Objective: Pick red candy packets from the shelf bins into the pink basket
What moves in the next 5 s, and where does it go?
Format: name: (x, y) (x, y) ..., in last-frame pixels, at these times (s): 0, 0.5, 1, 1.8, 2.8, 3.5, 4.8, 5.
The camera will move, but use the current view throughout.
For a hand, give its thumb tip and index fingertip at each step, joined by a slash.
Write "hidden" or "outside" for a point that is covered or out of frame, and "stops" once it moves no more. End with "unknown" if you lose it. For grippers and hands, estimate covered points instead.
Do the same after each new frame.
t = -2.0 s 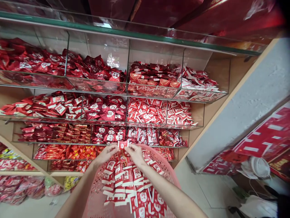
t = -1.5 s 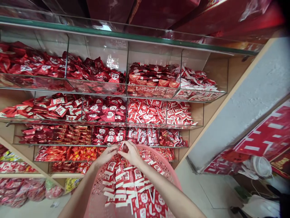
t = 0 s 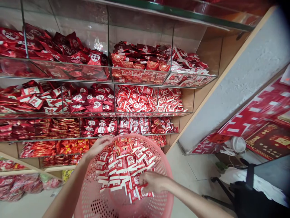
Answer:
red and white candy packet: hidden hidden hidden hidden hidden (140, 129) (149, 147) (146, 159)
right hand: (145, 194)/(141, 189) (152, 166)/(151, 169) (154, 170)/(151, 172) unknown

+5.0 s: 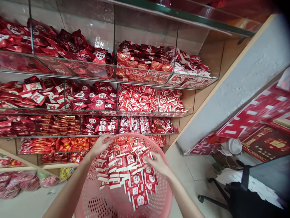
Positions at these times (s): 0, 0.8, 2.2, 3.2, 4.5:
pink plastic basket: (124, 183) (124, 181) (127, 175) (124, 180) (128, 175)
red and white candy packet: hidden hidden (136, 109) (143, 139) hidden
right hand: (143, 157)/(146, 159) (145, 170)/(145, 171) (137, 111)/(137, 111) (151, 138)/(149, 133) (128, 109)/(126, 110)

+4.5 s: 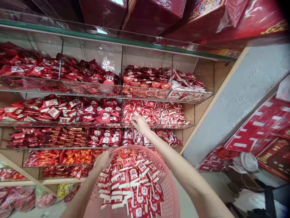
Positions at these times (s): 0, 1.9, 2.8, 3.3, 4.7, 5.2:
pink plastic basket: (131, 193) (129, 197) (130, 195) (127, 198) (129, 194) (128, 194)
red and white candy packet: hidden hidden (134, 119) (145, 151) hidden hidden

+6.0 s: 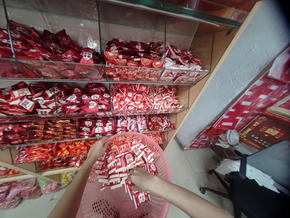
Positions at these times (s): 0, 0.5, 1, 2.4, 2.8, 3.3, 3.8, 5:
pink plastic basket: (124, 180) (125, 180) (125, 180) (127, 177) (128, 175) (128, 174) (128, 174) (126, 179)
right hand: (135, 189)/(134, 184) (134, 195)/(129, 190) (132, 193)/(126, 190) (140, 166)/(139, 162) (146, 99)/(143, 98) (145, 98)/(144, 100) (145, 102)/(145, 103) (150, 169)/(151, 173)

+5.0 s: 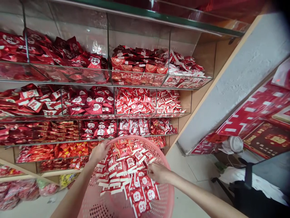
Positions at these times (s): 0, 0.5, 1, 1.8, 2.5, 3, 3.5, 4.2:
pink plastic basket: (126, 183) (128, 178) (129, 177) (127, 179) (126, 182) (126, 182) (128, 179) (129, 176)
red and white candy packet: hidden hidden hidden (143, 143) (150, 165) hidden hidden hidden
right hand: (152, 175)/(153, 178) (144, 120)/(144, 120) (132, 111)/(134, 102) (140, 133)/(137, 138) (144, 161)/(146, 162) (155, 172)/(155, 174) (159, 168)/(154, 165) (147, 100)/(143, 97)

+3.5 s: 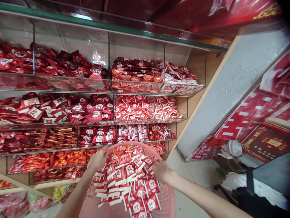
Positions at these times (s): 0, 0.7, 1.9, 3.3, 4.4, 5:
red and white candy packet: hidden hidden hidden hidden (151, 111) (122, 147)
left hand: (109, 151)/(108, 148) (108, 151)/(108, 148) (109, 151)/(108, 148) (108, 151)/(108, 148) (108, 151)/(108, 149) (111, 152)/(113, 155)
right hand: (159, 176)/(154, 172) (145, 106)/(141, 103) (148, 151)/(145, 144) (142, 149)/(142, 152) (151, 111)/(149, 112) (125, 149)/(128, 151)

